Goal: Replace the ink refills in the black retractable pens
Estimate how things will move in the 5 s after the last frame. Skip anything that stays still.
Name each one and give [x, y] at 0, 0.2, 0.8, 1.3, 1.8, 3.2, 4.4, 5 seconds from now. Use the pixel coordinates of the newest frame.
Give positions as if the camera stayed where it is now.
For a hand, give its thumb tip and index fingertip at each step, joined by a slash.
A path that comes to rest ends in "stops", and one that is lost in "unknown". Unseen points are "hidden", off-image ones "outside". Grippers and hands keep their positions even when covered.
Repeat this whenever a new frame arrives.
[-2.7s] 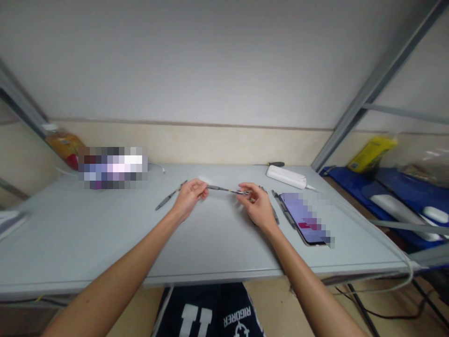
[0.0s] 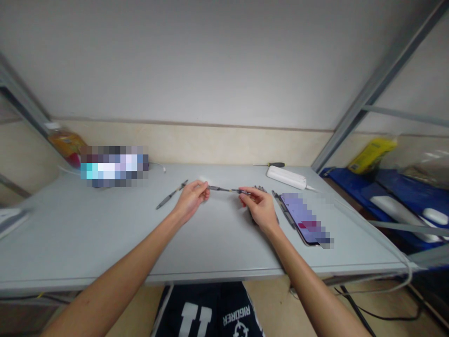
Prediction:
left hand: [210, 183]/[205, 189] [211, 184]/[207, 189] [215, 189]/[210, 190] [213, 188]/[210, 188] [212, 187]/[209, 188] [214, 190]/[209, 191] [217, 193]/[210, 195] [217, 194]/[210, 196]
right hand: [241, 195]/[238, 190] [240, 194]/[239, 194] [242, 193]/[242, 202] [245, 188]/[240, 205] [243, 191]/[244, 209] [241, 193]/[242, 203] [243, 192]/[246, 205] [243, 194]/[249, 202]

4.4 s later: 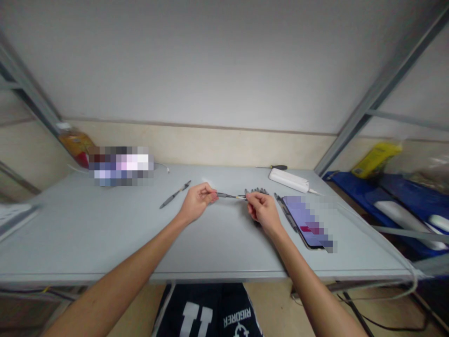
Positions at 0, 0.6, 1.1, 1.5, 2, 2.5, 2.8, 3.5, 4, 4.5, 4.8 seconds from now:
black retractable pen: [232, 197] [232, 197] [234, 194] [248, 190] [251, 189] [250, 188] [248, 188] [248, 188] [241, 186] [238, 204] hidden
left hand: [220, 194]/[213, 196] [220, 195]/[212, 197] [221, 193]/[214, 194] [226, 201]/[223, 202] [219, 197]/[217, 201] stops
right hand: [246, 194]/[248, 207] [246, 195]/[252, 204] [248, 190]/[249, 197] [261, 174]/[258, 176] [263, 158]/[267, 171] [263, 155]/[265, 170] [263, 154]/[263, 169] [260, 155]/[262, 168] [247, 165]/[240, 164] [232, 188]/[235, 187] [240, 192]/[242, 192]

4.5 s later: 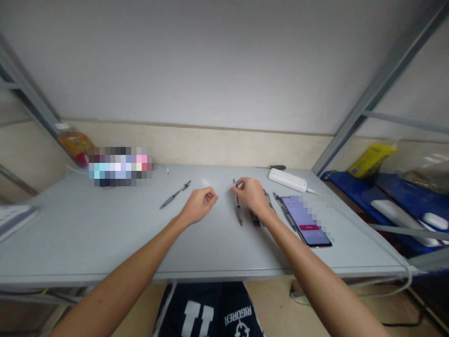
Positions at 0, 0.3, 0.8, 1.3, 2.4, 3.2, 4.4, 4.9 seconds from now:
black retractable pen: [175, 195] [175, 195] [175, 195] [172, 197] [223, 200] [230, 202] [227, 199] [228, 195]
left hand: [217, 197]/[216, 202] [217, 197]/[216, 202] [217, 197]/[215, 202] [197, 192]/[196, 184] [219, 200]/[226, 198] [225, 203]/[225, 204] [220, 197]/[217, 207] [220, 192]/[221, 198]
right hand: [232, 188]/[234, 187] [239, 191]/[241, 192] [243, 190]/[247, 189] [237, 193]/[238, 188] [226, 204]/[225, 201] [231, 203]/[234, 207] [236, 199]/[235, 202] [234, 197]/[237, 197]

